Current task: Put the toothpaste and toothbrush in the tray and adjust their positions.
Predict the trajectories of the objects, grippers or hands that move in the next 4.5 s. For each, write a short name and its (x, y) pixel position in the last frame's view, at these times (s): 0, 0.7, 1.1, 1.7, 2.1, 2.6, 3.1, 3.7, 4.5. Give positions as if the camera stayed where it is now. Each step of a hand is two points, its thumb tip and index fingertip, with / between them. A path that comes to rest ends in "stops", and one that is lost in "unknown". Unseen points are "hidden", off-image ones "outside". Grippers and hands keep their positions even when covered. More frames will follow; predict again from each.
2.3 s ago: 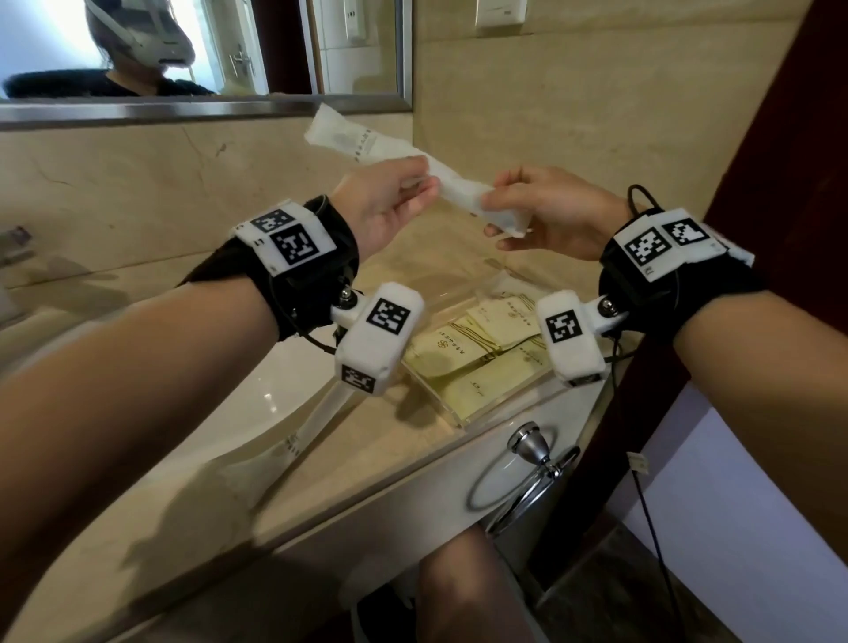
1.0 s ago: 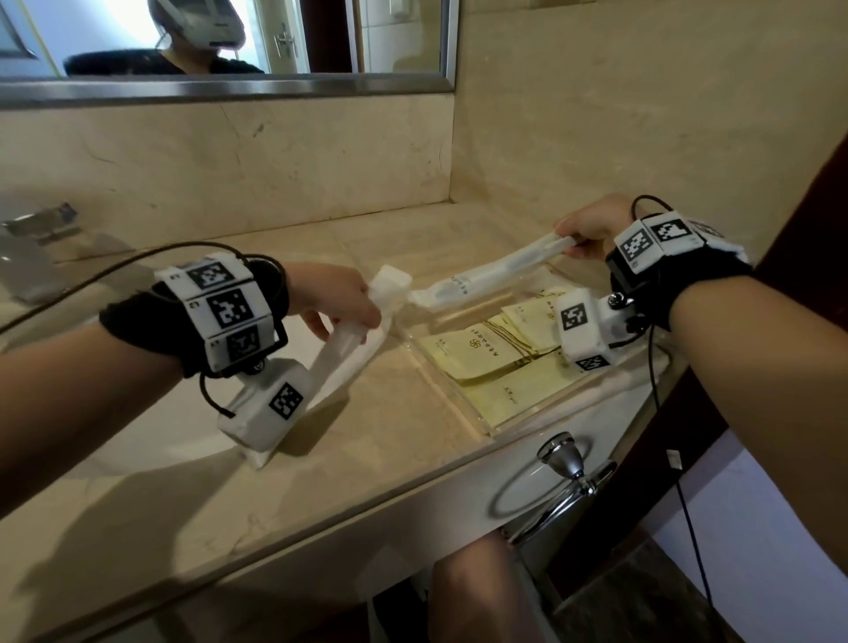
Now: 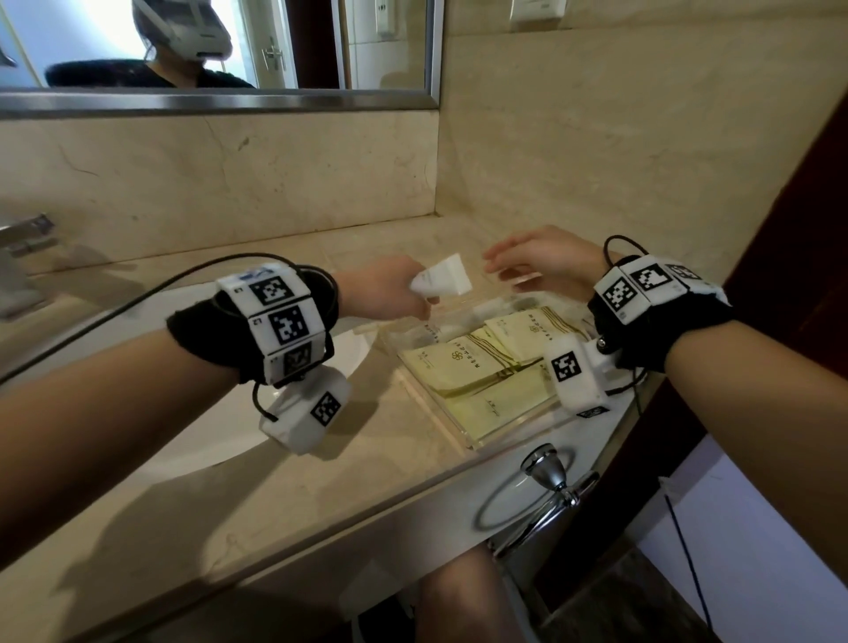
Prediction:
long white toothbrush packet: (427, 282) (458, 254) (463, 248) (453, 264) (464, 250) (476, 288) (472, 310) (478, 315) (497, 318)
clear tray with yellow sachets: (498, 365) (498, 365) (498, 365) (498, 365) (498, 365) (498, 365) (498, 365) (498, 365) (515, 371)
left hand: (428, 309)/(430, 304) (414, 304)/(396, 300) (395, 295)/(389, 288) (395, 270)/(411, 270) (386, 260)/(401, 264) (406, 312)/(404, 320) (407, 317)/(402, 323) (475, 374)/(448, 321) (456, 335)/(411, 306)
right hand: (485, 266)/(473, 260) (533, 243)/(523, 242) (549, 240)/(541, 237) (453, 226)/(451, 234) (514, 250)/(510, 237) (552, 268)/(555, 258) (540, 280)/(542, 275) (508, 311)/(504, 290) (601, 315)/(594, 299)

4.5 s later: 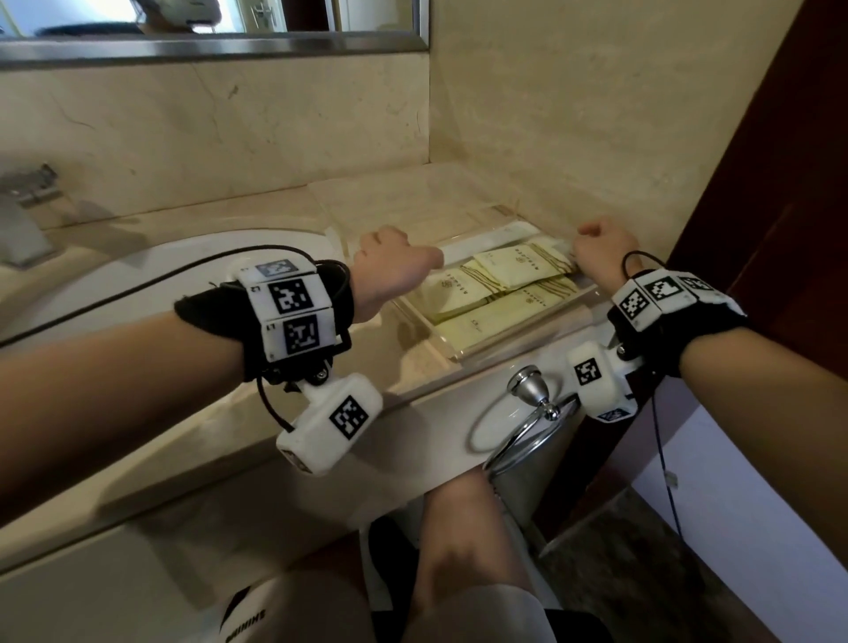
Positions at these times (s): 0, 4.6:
clear tray with yellow sachets: (496, 288) (426, 233)
left hand: (439, 257)/(399, 237) (424, 249)/(424, 246)
right hand: (584, 242)/(580, 229) (493, 208)/(489, 203)

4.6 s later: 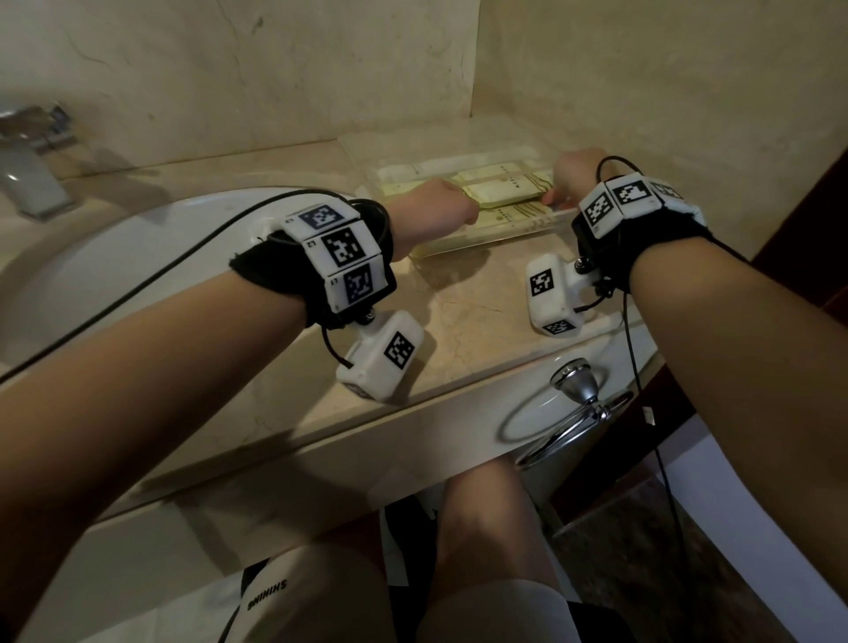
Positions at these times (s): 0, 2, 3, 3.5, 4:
clear tray with yellow sachets: (474, 202) (482, 202) (458, 180) (451, 172) (447, 173)
left hand: (470, 220)/(470, 216) (410, 241)/(424, 246) (412, 214)/(400, 170) (402, 205)/(388, 181) (412, 188)/(373, 148)
right hand: (550, 173)/(546, 167) (552, 201)/(553, 206) unknown

